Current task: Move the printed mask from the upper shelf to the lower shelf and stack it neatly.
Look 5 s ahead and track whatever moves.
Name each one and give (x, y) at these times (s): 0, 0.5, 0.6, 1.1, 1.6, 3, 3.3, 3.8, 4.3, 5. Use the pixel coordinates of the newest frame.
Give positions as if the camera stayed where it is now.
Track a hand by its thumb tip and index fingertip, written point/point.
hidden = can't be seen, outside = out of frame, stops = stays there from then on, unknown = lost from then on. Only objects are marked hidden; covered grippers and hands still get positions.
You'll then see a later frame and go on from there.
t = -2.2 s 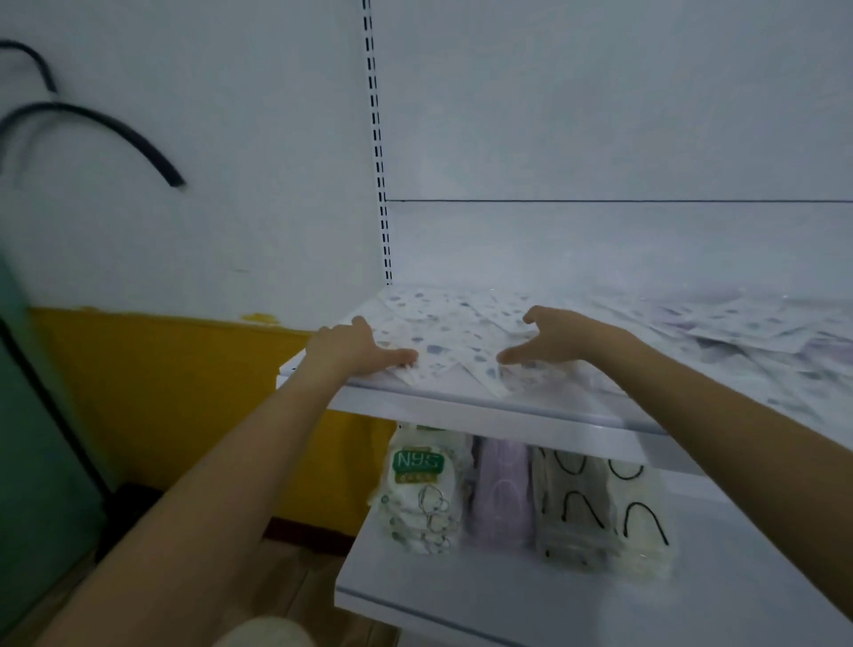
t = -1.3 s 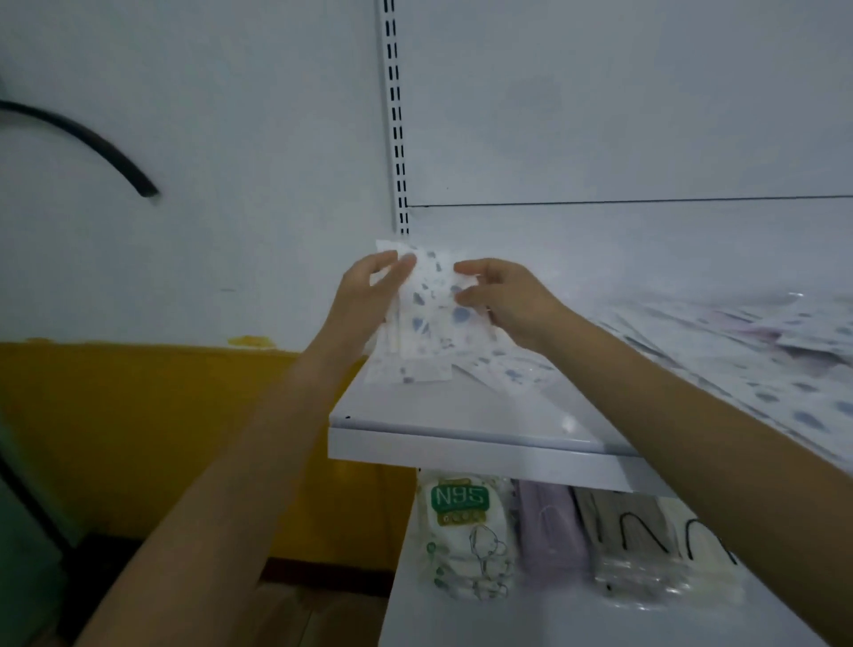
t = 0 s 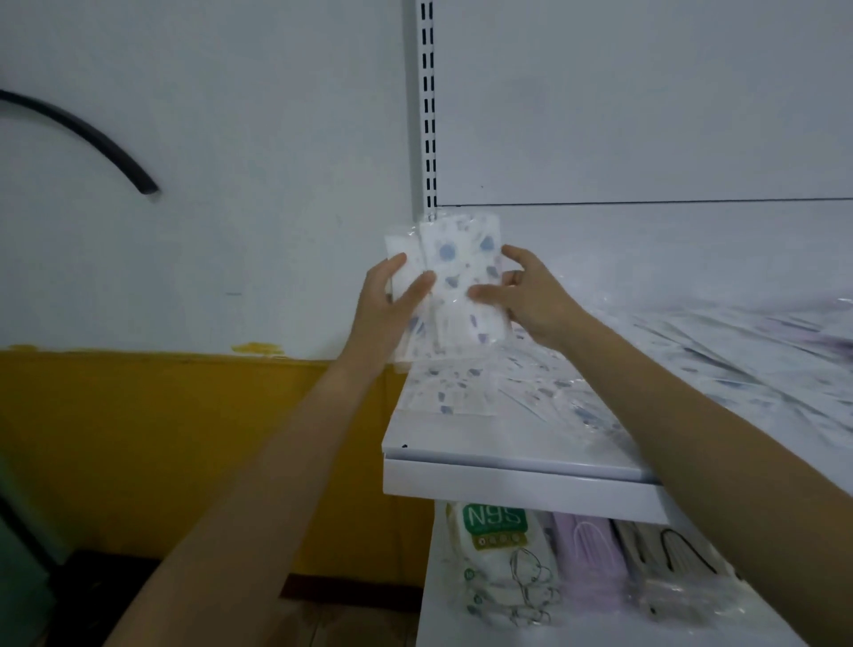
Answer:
stack of printed masks: (433, 293) (366, 310) (361, 311) (459, 298) (399, 314) (376, 294) (497, 240) (529, 265) (502, 269) (501, 278)
wrapped printed mask: (450, 388) (459, 369) (481, 357) (466, 298) hidden hidden hidden hidden hidden hidden
wrapped printed mask: (560, 400) (560, 400) (560, 400) (560, 400) (558, 392) (496, 322) (524, 237) hidden hidden hidden
left hand: (427, 273)/(405, 252) (342, 300)/(337, 267) (335, 298)/(330, 266) (446, 292)/(435, 252) (383, 304)/(353, 250) (361, 279)/(351, 254) (482, 234)/(464, 196) (506, 265)/(500, 232) (484, 261)/(472, 234) (476, 280)/(482, 247)
right hand: (467, 294)/(496, 252) (473, 359)/(476, 302) (488, 343)/(480, 288) (494, 277)/(516, 240) (512, 358)/(499, 320) (495, 306)/(490, 256) (532, 214)/(580, 176) (603, 349)/(611, 303) (645, 274)/(653, 239) (601, 334)/(602, 293)

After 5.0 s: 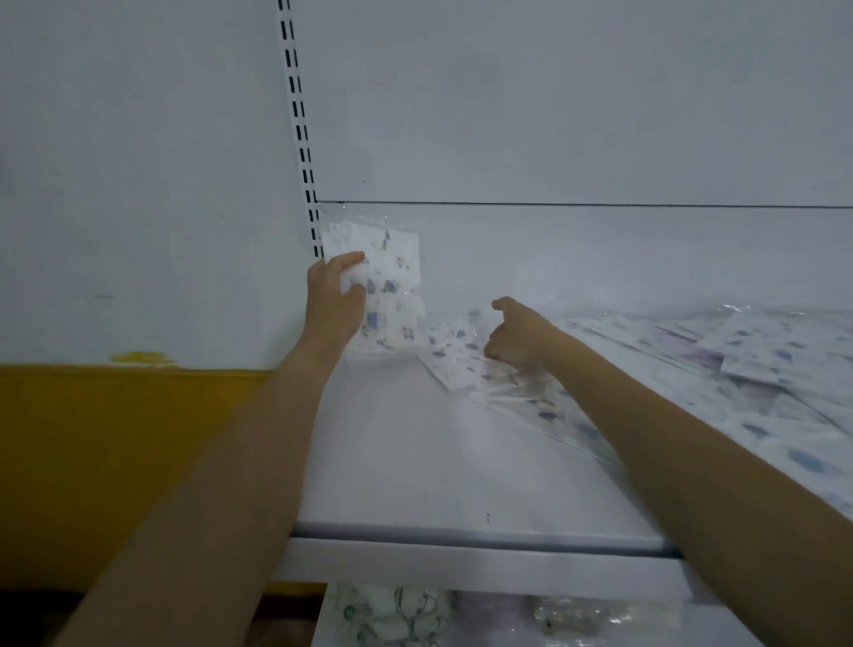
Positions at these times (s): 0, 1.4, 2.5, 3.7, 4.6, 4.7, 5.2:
stack of printed masks: (380, 287) (448, 283) (387, 548) (725, 592) (718, 576) stops
left hand: (349, 289)/(359, 251) (429, 285)/(419, 247) outside/(260, 493) (695, 604)/(680, 564) outside/(703, 620) outside (754, 551)/(727, 487)
right hand: (488, 347)/(495, 300) (466, 286)/(505, 239) (470, 598)/(460, 455) (768, 616)/(749, 590) outside/(772, 600) outside/(774, 633) outside

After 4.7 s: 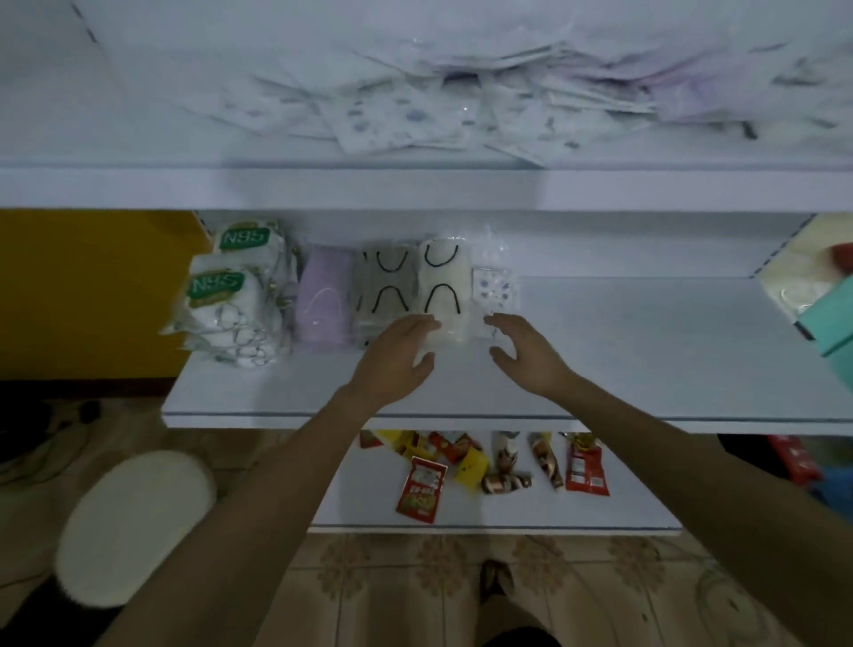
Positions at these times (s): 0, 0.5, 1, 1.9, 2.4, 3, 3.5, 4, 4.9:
stack of printed masks: hidden hidden (309, 82) outside outside outside (193, 1) outside outside
wrapped printed mask: hidden hidden hidden (262, 114) (262, 114) (262, 114) (262, 114) (252, 101) outside
left hand: (433, 353)/(434, 327) (214, 118)/(238, 88) (250, 97)/(258, 90) outside outside outside outside outside outside
right hand: (492, 347)/(487, 316) (343, 58)/(318, 21) (356, 102)/(347, 39) outside outside (314, 70)/(353, 33) outside (257, 83)/(269, 24) outside

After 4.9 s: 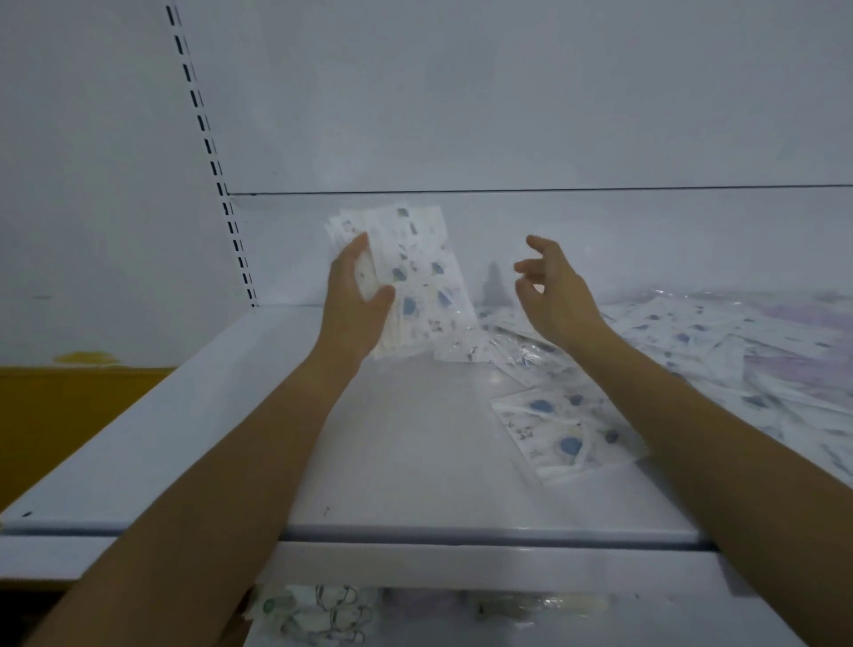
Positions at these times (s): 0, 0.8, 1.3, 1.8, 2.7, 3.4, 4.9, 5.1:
stack of printed masks: (407, 277) (368, 278) (432, 289) (354, 269) (419, 290) (440, 300) (512, 283) (653, 414)
wrapped printed mask: (566, 430) (566, 430) (566, 430) (566, 430) (576, 439) (454, 300) hidden hidden
left hand: (386, 289)/(363, 233) (340, 285)/(333, 235) (417, 293)/(396, 242) (335, 284)/(341, 239) (407, 288)/(392, 248) (424, 296)/(405, 242) (504, 297)/(457, 213) (663, 428)/(516, 302)
right hand: (518, 274)/(525, 236) (503, 349)/(491, 296) (485, 274)/(511, 251) (492, 345)/(493, 288) (564, 427)/(507, 357) (498, 263)/(515, 247) (567, 240)/(641, 191) (735, 393)/(784, 303)

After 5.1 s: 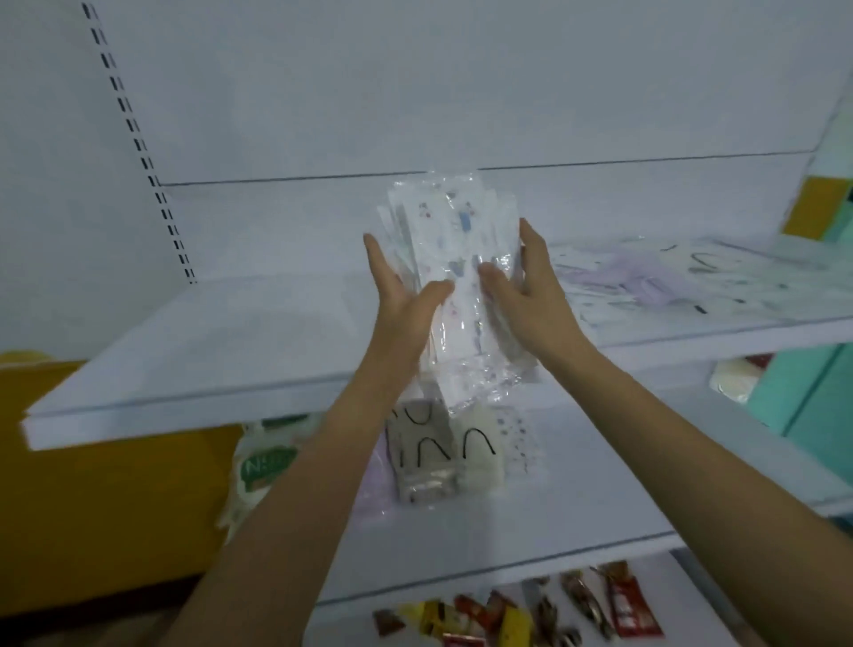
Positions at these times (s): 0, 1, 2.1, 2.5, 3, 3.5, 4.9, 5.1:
stack of printed masks: (457, 284) (629, 505) (521, 424) (534, 438) stops
stack of printed masks: hidden hidden hidden hidden hidden (516, 260) (482, 213) (478, 207)
left hand: (451, 282)/(374, 227) (621, 509)/(595, 487) (534, 503)/(523, 468) (563, 536)/(563, 501) (626, 381)/(612, 344) (459, 255)/(457, 229) (458, 226)/(459, 210) (457, 216)/(450, 196)
right hand: (481, 258)/(513, 216) (659, 513)/(648, 488) (544, 431)/(547, 428) (598, 464)/(582, 438) (682, 314)/(654, 269) (576, 242)/(564, 216) (588, 199)/(588, 178) (579, 201)/(579, 178)

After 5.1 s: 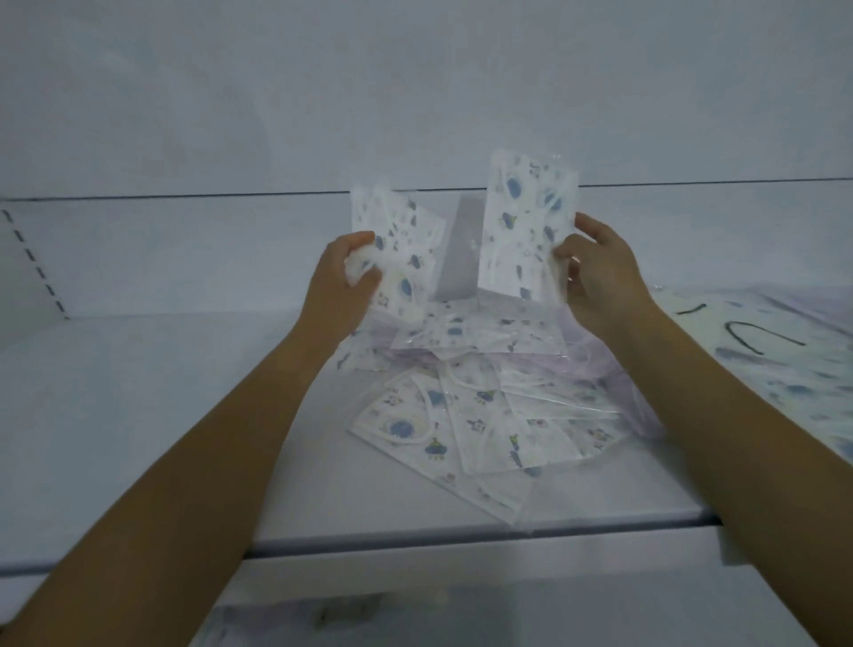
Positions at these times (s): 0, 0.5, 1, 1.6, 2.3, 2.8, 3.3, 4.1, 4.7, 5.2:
stack of printed masks: (397, 253) (369, 243) (376, 267) (405, 294) (431, 255) (373, 245) (252, 281) (381, 635) outside (513, 552)
left hand: (375, 262)/(371, 233) (355, 254)/(341, 215) (354, 280)/(366, 264) (366, 298)/(386, 282) (424, 276)/(384, 215) (356, 243)/(302, 146) (232, 307)/(245, 256) (371, 632)/(262, 479) outside (475, 577)/(462, 538)
right hand: (554, 248)/(559, 214) (454, 307)/(523, 266) (509, 318)/(548, 315) (495, 297)/(493, 254) (456, 268)/(500, 204) (414, 261)/(446, 160) (399, 333)/(383, 291) (461, 640)/(477, 551) outside (540, 569)/(535, 572)

